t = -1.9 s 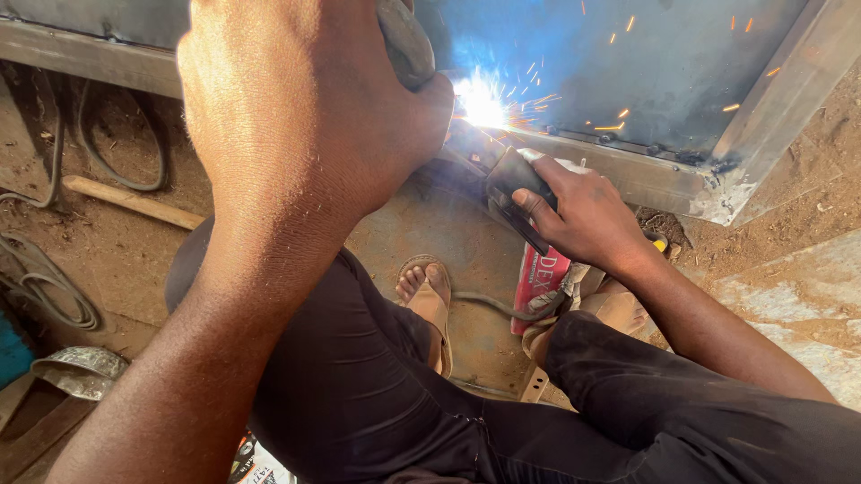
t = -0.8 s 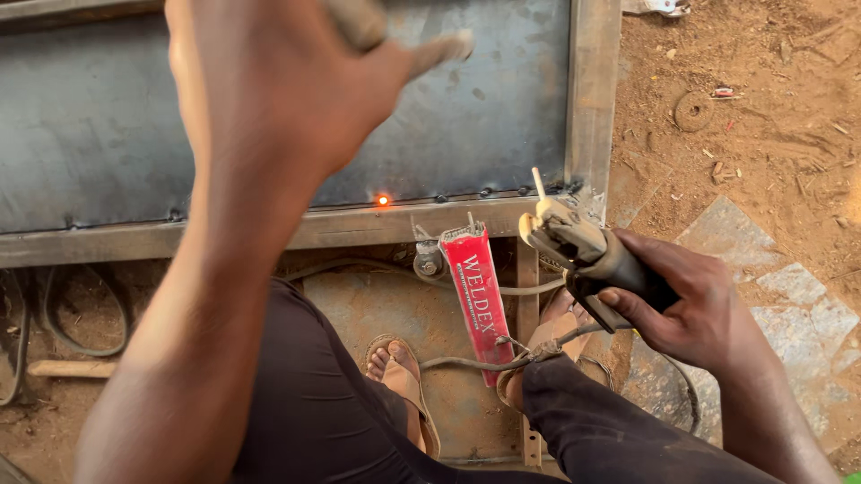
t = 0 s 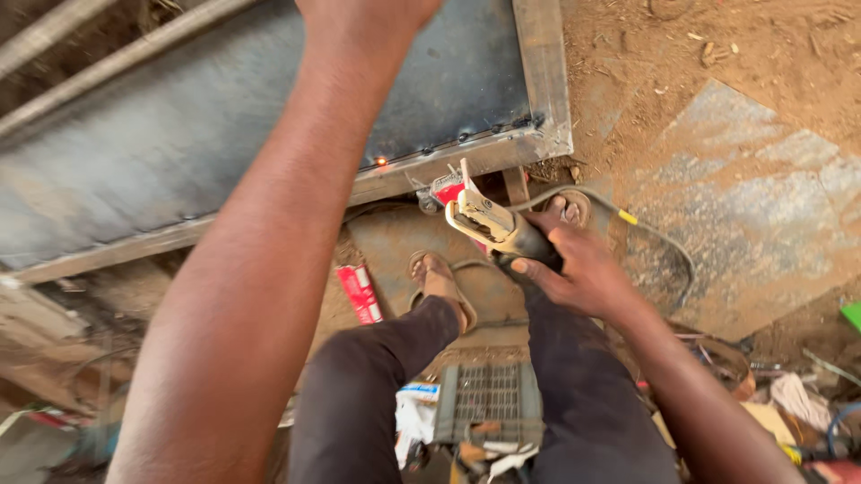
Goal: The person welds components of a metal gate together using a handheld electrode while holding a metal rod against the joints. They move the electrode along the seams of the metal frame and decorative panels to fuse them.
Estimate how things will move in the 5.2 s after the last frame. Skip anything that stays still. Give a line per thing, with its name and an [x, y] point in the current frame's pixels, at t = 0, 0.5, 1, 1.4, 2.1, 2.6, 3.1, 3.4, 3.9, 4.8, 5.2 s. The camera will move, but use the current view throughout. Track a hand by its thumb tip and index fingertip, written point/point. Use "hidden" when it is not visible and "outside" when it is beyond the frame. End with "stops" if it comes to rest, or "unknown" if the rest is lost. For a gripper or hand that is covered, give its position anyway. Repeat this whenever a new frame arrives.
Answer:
welding electrode holder: [500, 231] [354, 186] [304, 92] [249, 9] outside outside outside outside outside outside outside
right hand: [515, 265]/[528, 214] [373, 222]/[388, 177] [243, 155]/[326, 112] outside/[270, 30] outside outside outside outside outside outside outside

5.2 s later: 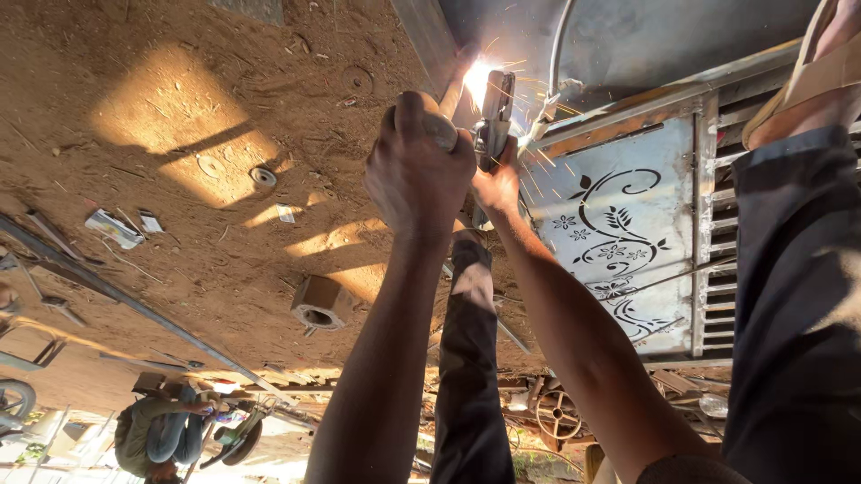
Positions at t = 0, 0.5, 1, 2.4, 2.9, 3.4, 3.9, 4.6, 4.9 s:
welding electrode holder: [494, 132] [489, 131] [487, 125] [465, 108] [468, 101] [460, 75] [456, 93] stops
hammer with metal rod handle: [449, 101] [447, 98] [444, 93] [429, 15] [428, 13] [435, 23] [408, 2] stops
left hand: [451, 129]/[423, 109] [450, 128]/[424, 106] [450, 128]/[419, 102] [427, 50]/[394, 22] [427, 29]/[395, 11] [431, 23]/outside [418, 4]/outside [421, 17]/outside [413, 14]/[380, 5]
right hand: [461, 150]/[490, 138] [458, 154]/[482, 137] [458, 144]/[485, 132] [436, 121]/[463, 116] [442, 112]/[462, 106] [422, 114]/[447, 97] [425, 112]/[453, 106] stops

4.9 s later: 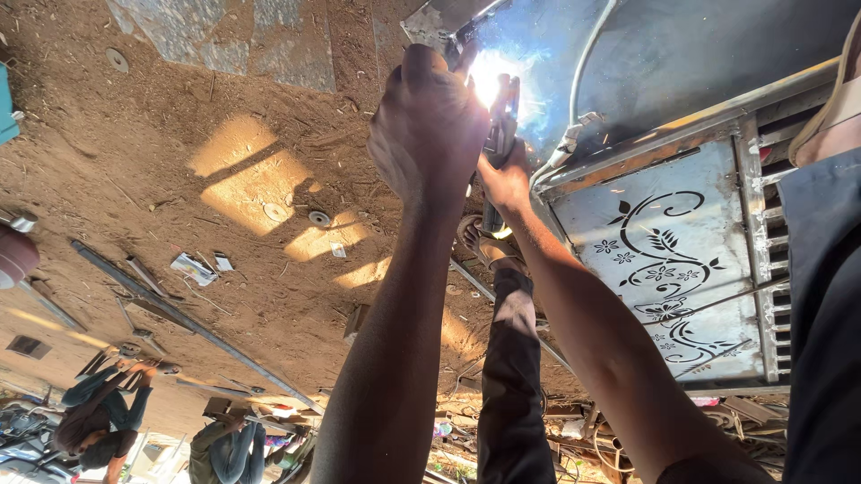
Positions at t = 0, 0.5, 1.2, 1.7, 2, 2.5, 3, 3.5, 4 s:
welding electrode holder: [500, 134] [580, 239] [564, 194] [549, 197] [548, 195] [547, 191] [550, 192] [563, 193] [597, 199]
hammer with metal rod handle: [460, 67] [455, 68] [494, 213] [493, 213] [492, 211] [488, 209] [493, 209] [453, 204] [428, 237]
left hand: [465, 74]/[437, 69] [451, 82]/[421, 68] [491, 250]/[476, 235] [486, 236]/[472, 232] [489, 235]/[472, 226] [499, 228]/[472, 225] [496, 237]/[474, 234] [436, 258]/[422, 253] [417, 274]/[405, 274]
right hand: [476, 154]/[493, 143] [552, 259]/[592, 235] [543, 230]/[571, 205] [530, 223]/[565, 197] [527, 222]/[564, 197] [524, 222]/[563, 193] [526, 223]/[567, 191] [542, 214]/[574, 182] [570, 219]/[591, 196]

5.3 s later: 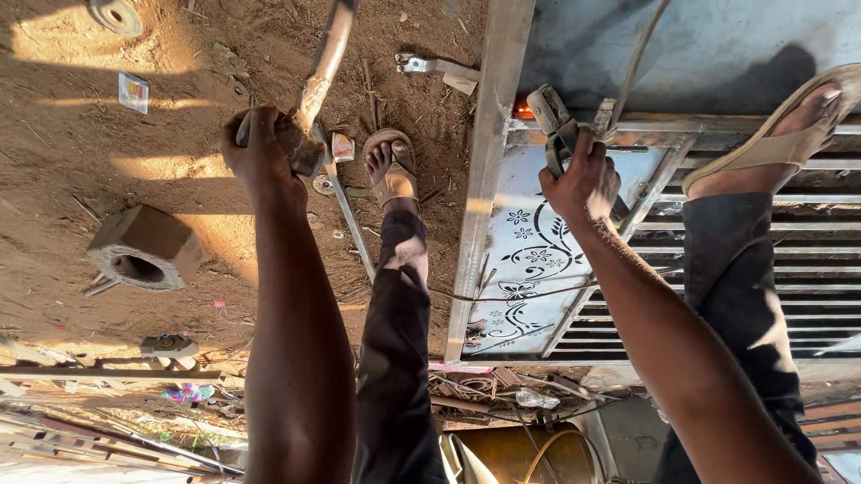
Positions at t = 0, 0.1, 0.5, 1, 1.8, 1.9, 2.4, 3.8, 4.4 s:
welding electrode holder: [565, 141] [564, 140] [564, 146] [562, 144] [646, 15] outside outside [802, 183] [750, 160]
hammer with metal rod handle: [313, 97] [312, 99] [308, 109] [303, 110] [312, 74] [309, 76] [314, 77] outside outside
left hand: [273, 115]/[253, 111] [276, 114]/[256, 111] [274, 110]/[259, 114] [277, 118]/[260, 116] [291, 114]/[273, 113] [294, 116]/[276, 114] [295, 118]/[280, 123] [596, 2]/outside [577, 29]/[578, 40]
right hand: [551, 171]/[586, 127] [549, 175]/[587, 127] [548, 179]/[588, 131] [548, 180]/[587, 131] [618, 72]/[652, 45] [634, 9]/outside outside [761, 205]/[777, 163] [741, 210]/[714, 164]

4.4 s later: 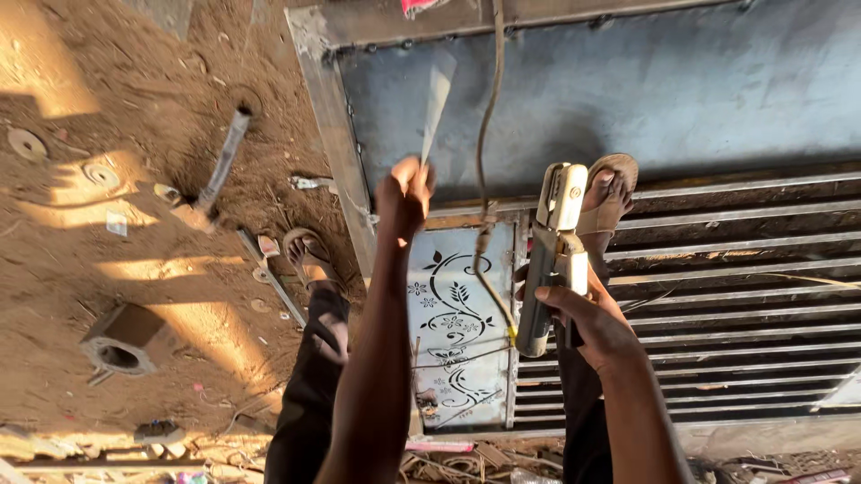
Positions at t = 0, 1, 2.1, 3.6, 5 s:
welding electrode holder: [554, 253] [529, 242] [669, 342] [610, 219] [547, 212]
hammer with metal rod handle: [217, 175] [217, 175] [228, 190] [436, 226] [429, 216]
long welding electrode: [435, 110] [409, 207] [535, 164] [522, 178] [484, 176]
left hand: [422, 164]/[427, 170] [369, 207]/[383, 204] [204, 213]/[193, 215] [443, 264]/[425, 252] [445, 263]/[425, 253]
right hand: [542, 294]/[540, 255] [521, 288]/[535, 245] [584, 275]/[600, 258] [593, 256]/[622, 205] [534, 253]/[559, 212]

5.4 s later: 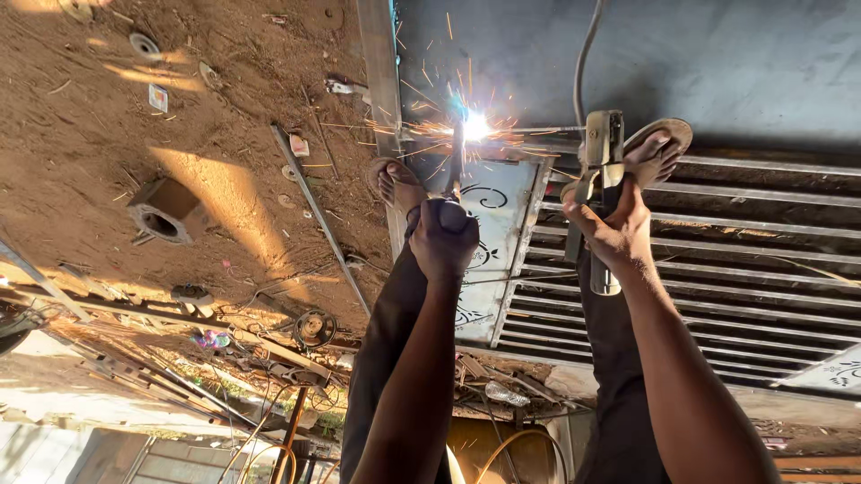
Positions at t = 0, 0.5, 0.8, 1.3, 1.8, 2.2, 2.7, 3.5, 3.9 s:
welding electrode holder: [599, 188] [586, 183] [582, 181] [575, 181] [567, 178] [565, 178] [635, 202] [640, 200] [650, 188]
hammer with metal rod handle: [455, 172] [454, 174] [454, 174] [455, 178] [455, 175] [455, 181] [466, 168] [510, 178] [514, 172]
long welding electrode: [535, 130] [526, 130] [522, 132] [519, 133] [513, 132] [511, 134] [571, 132] [580, 141] [590, 134]
left hand: [466, 216]/[444, 204] [465, 215]/[444, 207] [464, 216]/[444, 207] [465, 219]/[445, 208] [466, 217]/[446, 208] [466, 218]/[446, 208] [467, 208]/[452, 196] [511, 220]/[497, 208] [513, 218]/[496, 203]
right hand: [569, 205]/[595, 188] [555, 212]/[591, 175] [553, 214]/[590, 179] [547, 216]/[590, 176] [542, 218]/[581, 179] [540, 219]/[579, 182] [604, 244]/[650, 200] [614, 237]/[651, 187] [617, 229]/[657, 183]

